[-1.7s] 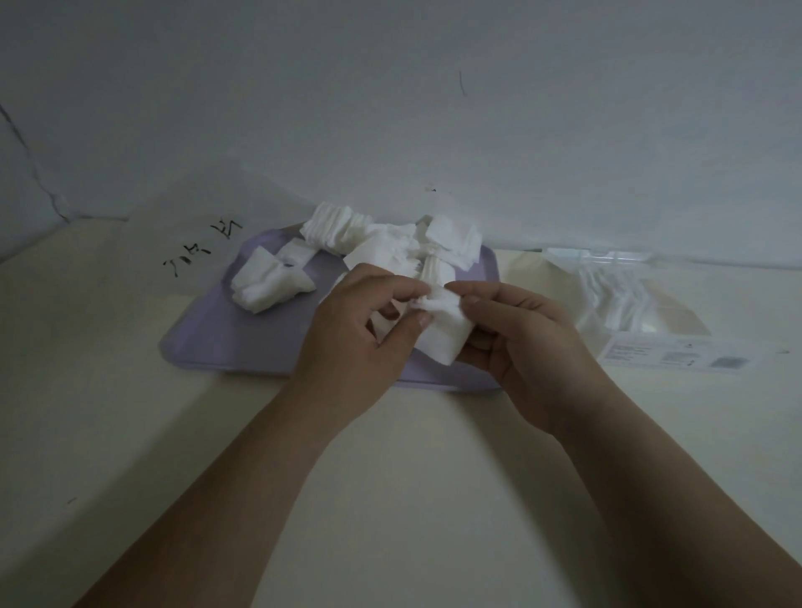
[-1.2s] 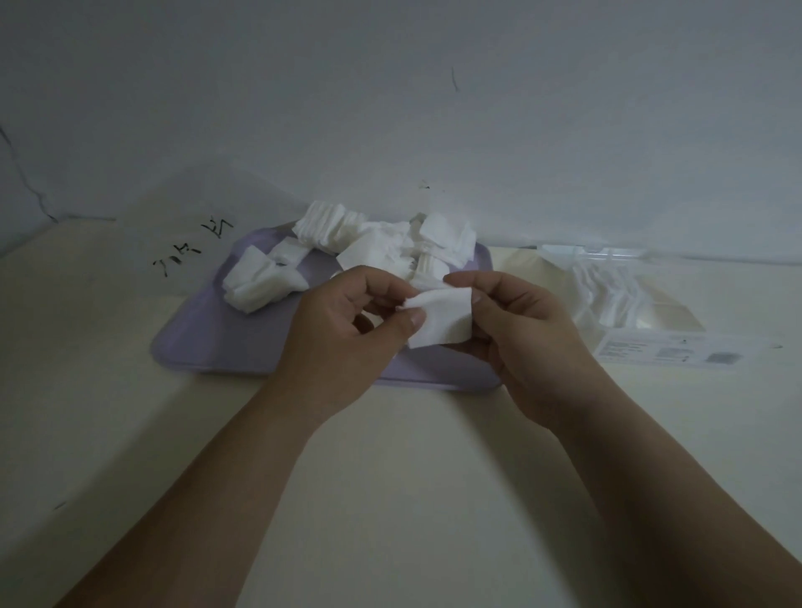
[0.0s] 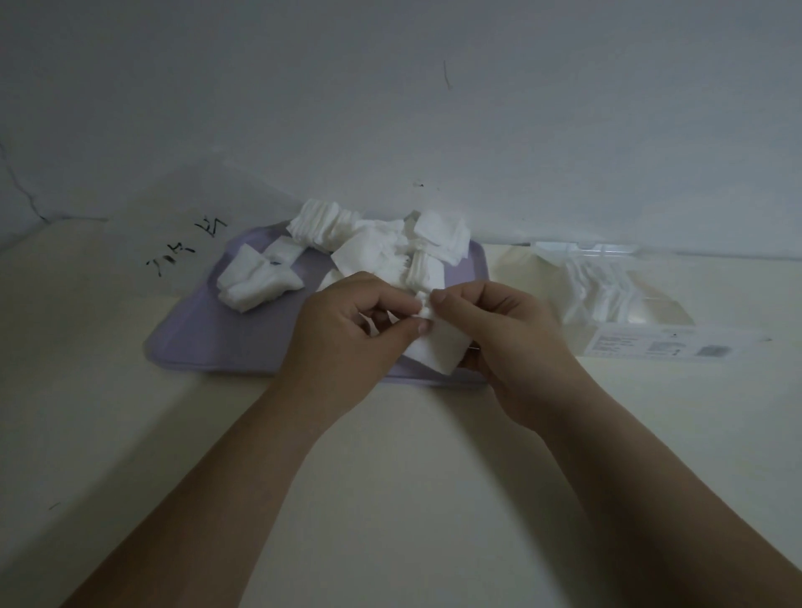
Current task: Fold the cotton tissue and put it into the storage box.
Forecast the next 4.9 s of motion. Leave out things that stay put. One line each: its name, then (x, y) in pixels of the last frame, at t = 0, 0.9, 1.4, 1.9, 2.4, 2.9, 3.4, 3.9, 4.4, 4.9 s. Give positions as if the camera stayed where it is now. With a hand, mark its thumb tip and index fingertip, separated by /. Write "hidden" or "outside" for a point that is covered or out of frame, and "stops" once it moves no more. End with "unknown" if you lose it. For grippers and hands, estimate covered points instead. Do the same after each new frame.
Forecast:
stack of white cotton pads: (437, 340) (429, 311) (431, 323) (437, 313) (444, 310) (453, 306) (426, 312) stops
white cotton pad: (361, 253) (361, 253) (361, 253) (361, 253) (370, 255) (406, 292) (424, 331) stops
left hand: (425, 325)/(419, 314) (412, 310)/(417, 307) (425, 324)/(432, 322) (344, 290)/(353, 272) (365, 274)/(360, 281) (390, 287)/(398, 271) (415, 310)/(408, 301) (413, 305)/(399, 301) (413, 304)/(400, 306) (407, 303)/(394, 306)
right hand: (437, 298)/(432, 314) (436, 314)/(431, 277) (432, 296)/(421, 289) (451, 303)/(446, 286) (461, 300)/(455, 288) (457, 298)/(466, 277) (444, 313)/(434, 295) (445, 307)/(433, 292) (444, 306)/(430, 292) (452, 295)/(438, 292)

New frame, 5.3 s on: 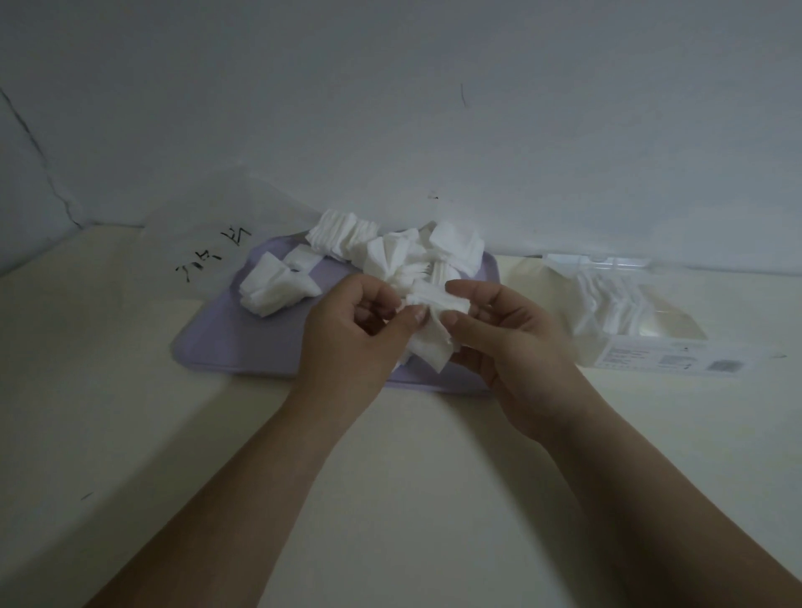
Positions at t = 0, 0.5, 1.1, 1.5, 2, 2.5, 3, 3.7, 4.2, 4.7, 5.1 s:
stack of white cotton pads: (435, 323) (438, 325) (435, 322) (439, 332) (433, 340) (435, 336) (428, 336) (449, 318) (449, 319) (431, 321) (425, 329)
white cotton pad: hidden hidden hidden hidden hidden hidden hidden (379, 352) (396, 341) (424, 344) (420, 341)
left hand: (417, 307)/(398, 308) (414, 308)/(411, 313) (434, 326)/(417, 292) (438, 347)/(421, 337) (441, 354)/(432, 347) (428, 333)/(414, 343) (419, 321)/(418, 328) (397, 395)/(387, 353) (384, 338)/(380, 344) (423, 337)/(408, 302) (432, 325)/(409, 313)
right hand: (445, 324)/(447, 295) (450, 319)/(449, 297) (449, 331)/(444, 297) (471, 349)/(445, 295) (450, 314)/(444, 286) (470, 341)/(452, 280) (406, 375)/(414, 305) (451, 318)/(464, 310) (450, 317)/(458, 302) (440, 336)/(433, 313) (441, 337)/(427, 313)

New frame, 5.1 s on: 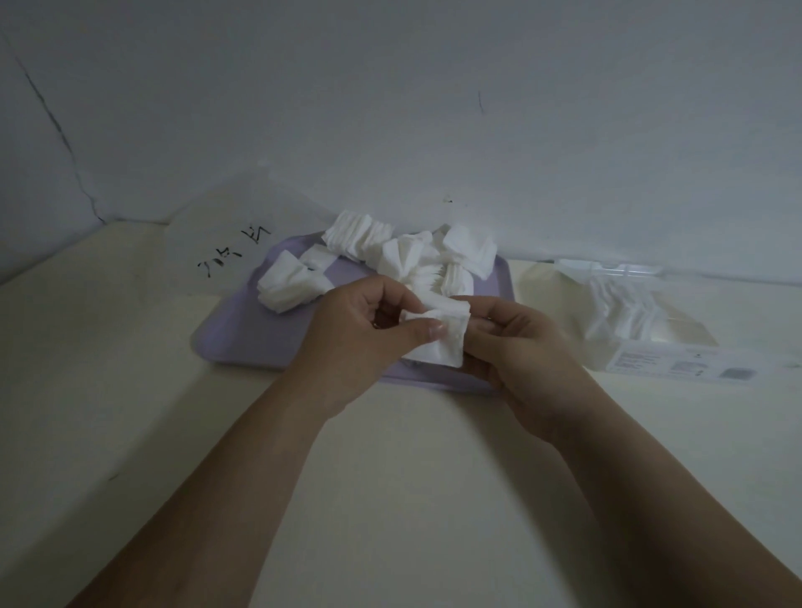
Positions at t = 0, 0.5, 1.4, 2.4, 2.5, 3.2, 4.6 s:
stack of white cotton pads: (440, 328) (435, 340) (441, 336) (464, 321) (461, 319) (467, 319) (475, 343)
small wad of white cotton pads: (369, 298) (369, 298) (369, 298) (367, 298) (384, 297) (459, 366) (481, 353)
left hand: (448, 324)/(425, 312) (437, 337)/(431, 318) (433, 337)/(432, 334) (359, 311)/(362, 289) (368, 304)/(371, 283) (438, 369)/(447, 347) (481, 364)/(476, 327)
right hand: (455, 337)/(441, 313) (446, 349)/(441, 323) (443, 343)/(439, 308) (469, 320)/(477, 289) (466, 321)/(475, 291) (473, 335)/(477, 311) (483, 353)/(483, 273)

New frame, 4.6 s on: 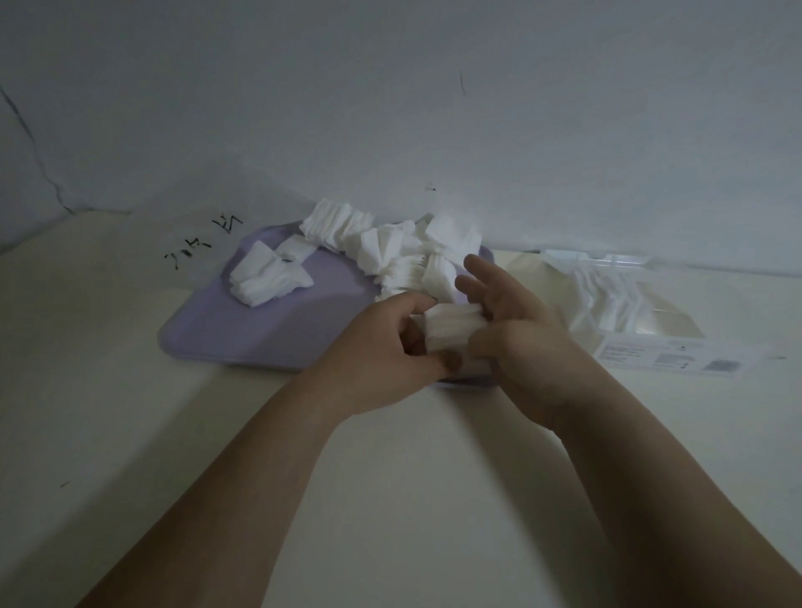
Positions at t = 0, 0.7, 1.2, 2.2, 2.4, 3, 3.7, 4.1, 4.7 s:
stack of white cotton pads: (455, 337) (457, 340) (451, 299) (644, 305) (648, 304) (654, 301) stops
bunch of white cotton pads: hidden hidden hidden (421, 312) (421, 312) (421, 312) (397, 314) (394, 306) (422, 292)
left hand: (460, 359)/(455, 320) (460, 367)/(453, 319) (445, 300)/(434, 283) (623, 311)/(627, 293) (618, 310)/(624, 294) (589, 301)/(603, 299) (403, 311)/(360, 338) (398, 302)/(386, 309) (406, 297)/(411, 277)
right hand: (463, 348)/(464, 264) (476, 337)/(457, 290) (452, 322)/(444, 264) (654, 296)/(684, 302) (667, 299)/(689, 317) (729, 330)/(707, 317) (435, 331)/(414, 294) (437, 328)/(409, 308) (443, 282)/(421, 284)

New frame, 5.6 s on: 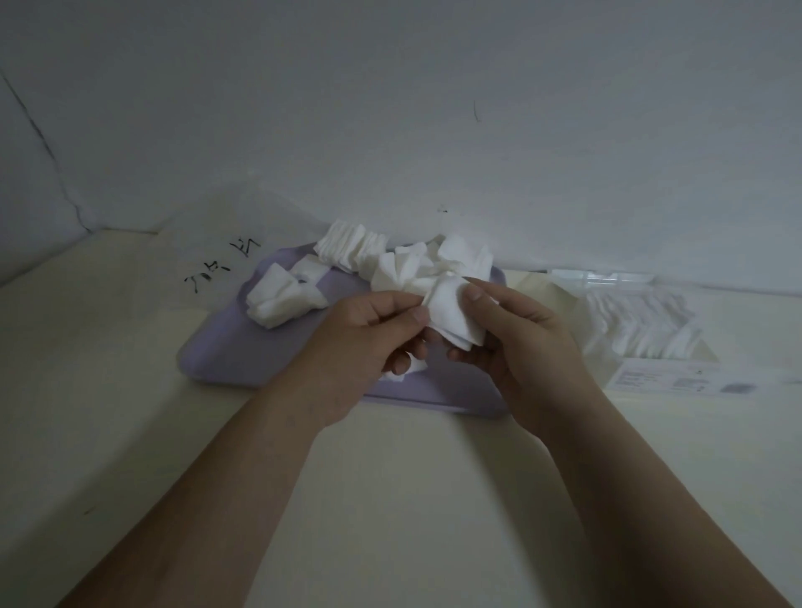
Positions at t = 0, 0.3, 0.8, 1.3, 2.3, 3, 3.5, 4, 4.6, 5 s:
bunch of white cotton pads: (454, 312) (474, 302) (454, 311) (449, 315) (432, 317) (454, 319) (466, 318) (460, 318) (440, 328) (443, 338)
white cotton pad: hidden hidden hidden hidden hidden (405, 330) (406, 317) (403, 299) (433, 328) (440, 342)
left hand: (420, 315)/(436, 321) (404, 312)/(420, 311) (420, 314)/(442, 306) (430, 299)/(443, 306) (413, 305)/(422, 315) (391, 311)/(387, 318) (398, 311)/(394, 306) (390, 288)/(399, 285) (423, 313)/(419, 301) (434, 325)/(427, 311)
right hand: (472, 295)/(450, 289) (493, 286)/(479, 277) (466, 304)/(464, 302) (458, 306)/(461, 305) (470, 310)/(449, 291) (463, 318)/(466, 327) (474, 317)/(468, 315) (470, 317)/(460, 315) (457, 326)/(434, 316) (458, 305)/(441, 328)

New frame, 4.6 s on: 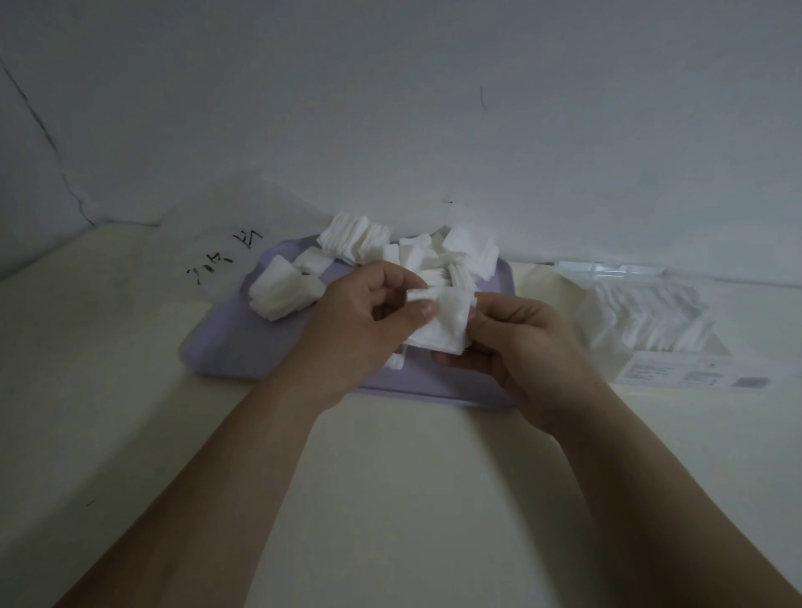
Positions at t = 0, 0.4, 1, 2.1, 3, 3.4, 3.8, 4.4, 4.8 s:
bunch of white cotton pads: (446, 320) (449, 330) (449, 331) (448, 349) (459, 326) (460, 322) (463, 322) (467, 318) (454, 325)
white cotton pad: (439, 320) (446, 334) (445, 336) hidden hidden hidden hidden hidden hidden
white cotton pad: hidden hidden hidden hidden (396, 316) (408, 335) (398, 303) (424, 314) (431, 331)
left hand: (429, 305)/(424, 293) (440, 317)/(433, 302) (434, 311)/(425, 312) (441, 366)/(446, 326) (378, 305)/(387, 280) (408, 326)/(405, 295) (390, 291)/(385, 293) (421, 311)/(410, 273) (436, 327)/(436, 298)
right hand: (463, 318)/(440, 308) (464, 296)/(447, 320) (458, 313)/(445, 294) (457, 329)/(456, 291) (468, 323)/(465, 296) (467, 317)/(473, 295) (470, 314)/(470, 295) (463, 315)/(473, 300) (459, 320)/(455, 302)

